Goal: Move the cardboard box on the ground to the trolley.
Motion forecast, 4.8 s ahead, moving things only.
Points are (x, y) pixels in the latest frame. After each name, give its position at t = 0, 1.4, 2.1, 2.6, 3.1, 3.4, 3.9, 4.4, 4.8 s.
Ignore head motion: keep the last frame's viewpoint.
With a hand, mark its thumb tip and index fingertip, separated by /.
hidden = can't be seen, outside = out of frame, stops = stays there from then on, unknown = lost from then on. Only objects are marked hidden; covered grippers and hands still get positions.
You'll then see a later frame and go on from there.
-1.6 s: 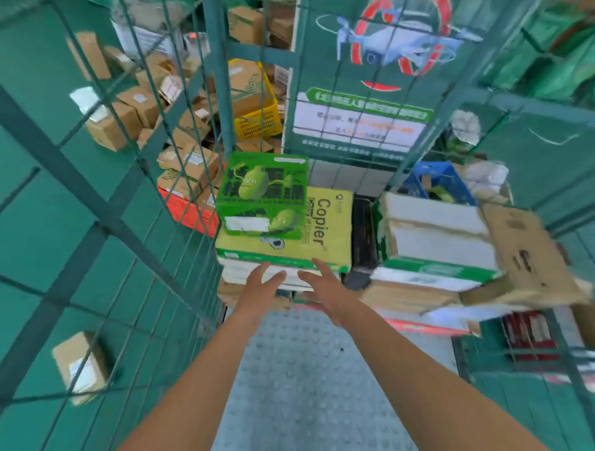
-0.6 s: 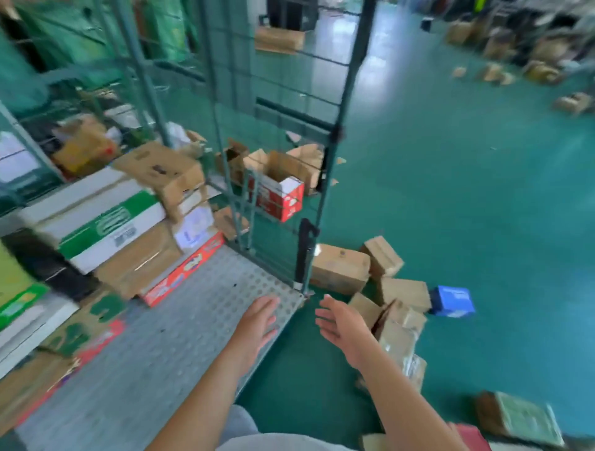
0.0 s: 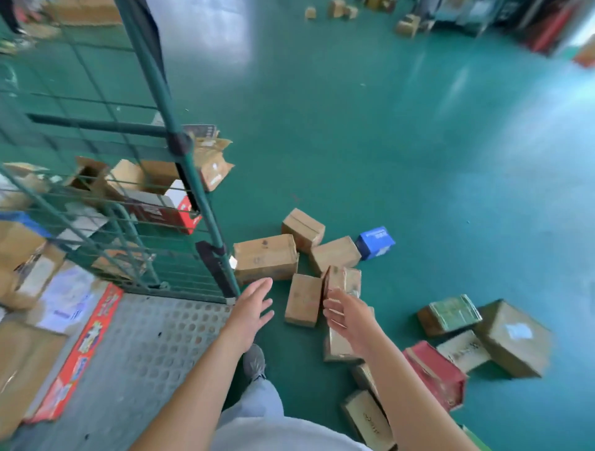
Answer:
brown box with blue recycling logo: (266, 258) (266, 258) (265, 254) (263, 234) (287, 218) (299, 221) (266, 268) (124, 422) outside
left hand: (270, 282)/(272, 280) (274, 224)/(272, 232) (244, 256)/(233, 263) (239, 234)/(230, 245) (256, 219)/(252, 229) (264, 223)/(257, 236) (228, 287)/(219, 310) outside outside
right hand: (332, 293)/(326, 298) (310, 228)/(308, 231) (287, 253)/(296, 253) (288, 230)/(295, 230) (318, 207)/(325, 207) (329, 201)/(338, 202) (293, 231)/(304, 225) (141, 365)/(153, 336) outside

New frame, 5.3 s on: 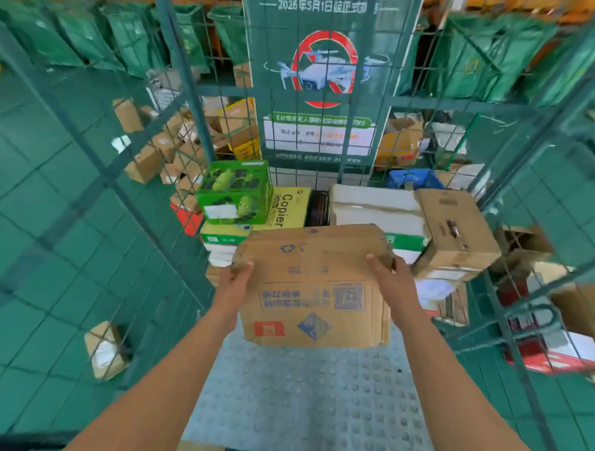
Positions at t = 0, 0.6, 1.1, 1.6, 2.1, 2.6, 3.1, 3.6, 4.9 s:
brown box with blue recycling logo: (314, 286) (315, 213) (303, 195) (297, 199) stops
left hand: (251, 259)/(243, 263) (268, 212)/(262, 222) (267, 209)/(246, 213) (268, 219)/(259, 213) (281, 239)/(266, 236) (306, 351)/(306, 353) outside outside outside
right hand: (369, 254)/(380, 253) (344, 163)/(353, 151) (318, 199)/(325, 184) (319, 228)/(321, 208) (318, 248)/(321, 239) (331, 371)/(328, 374) outside outside outside

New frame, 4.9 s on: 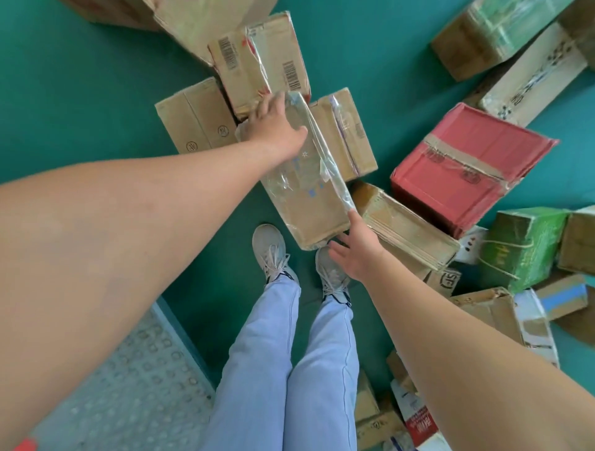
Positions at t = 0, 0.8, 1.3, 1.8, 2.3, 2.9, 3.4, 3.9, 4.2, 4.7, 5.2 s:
brown box wrapped in clear tape: (302, 177) (281, 270) outside outside hidden hidden hidden hidden outside outside outside
left hand: (303, 127)/(277, 90) (212, 211)/(188, 222) unknown
right hand: (347, 212)/(348, 227) (344, 263)/(365, 282) unknown

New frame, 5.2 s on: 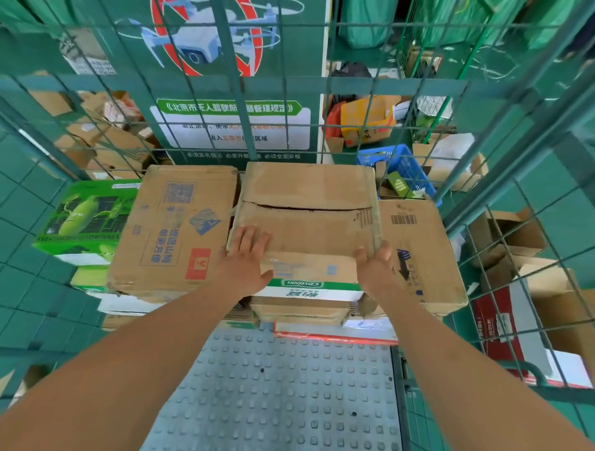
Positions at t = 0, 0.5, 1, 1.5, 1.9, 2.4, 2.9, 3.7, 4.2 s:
left hand: (272, 269)/(266, 229) (265, 322)/(248, 285) outside outside unknown
right hand: (363, 247)/(383, 241) (363, 292)/(383, 287) outside outside unknown

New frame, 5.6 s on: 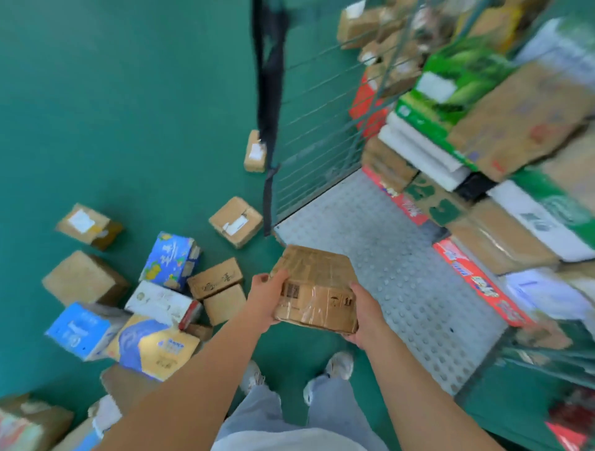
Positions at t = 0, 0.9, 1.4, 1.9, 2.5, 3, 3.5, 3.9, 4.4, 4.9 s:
small brown taped box: (314, 288) outside outside outside outside outside outside hidden hidden hidden
left hand: (289, 276)/(277, 280) outside outside outside outside outside (494, 224)/(481, 223) (271, 306)/(273, 305) (122, 437)/(132, 427) outside
right hand: (343, 286)/(337, 295) outside outside outside outside outside (519, 227)/(510, 235) (300, 298)/(296, 304) (145, 400)/(146, 409) (88, 425)/(97, 429)

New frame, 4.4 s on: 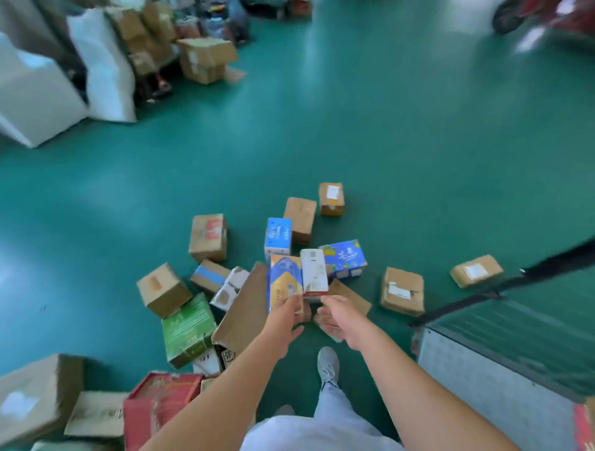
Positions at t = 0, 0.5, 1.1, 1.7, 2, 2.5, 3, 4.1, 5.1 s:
large flat brown box: (244, 314) (244, 314) (244, 314) (244, 314) (244, 314) (244, 314) (250, 312) (249, 329) outside
left hand: (297, 297)/(300, 300) (263, 282)/(267, 287) (204, 372)/(210, 373) (129, 445)/(139, 443) (147, 407)/(154, 408) (204, 350)/(206, 357) (222, 331)/(217, 330) (210, 333)/(209, 342) outside
right hand: (323, 298)/(319, 302) (286, 275)/(283, 281) (223, 337)/(225, 344) (159, 407)/(167, 409) (183, 375)/(188, 381) (229, 346)/(233, 352) (252, 345)/(262, 355) (282, 350)/(292, 355) outside

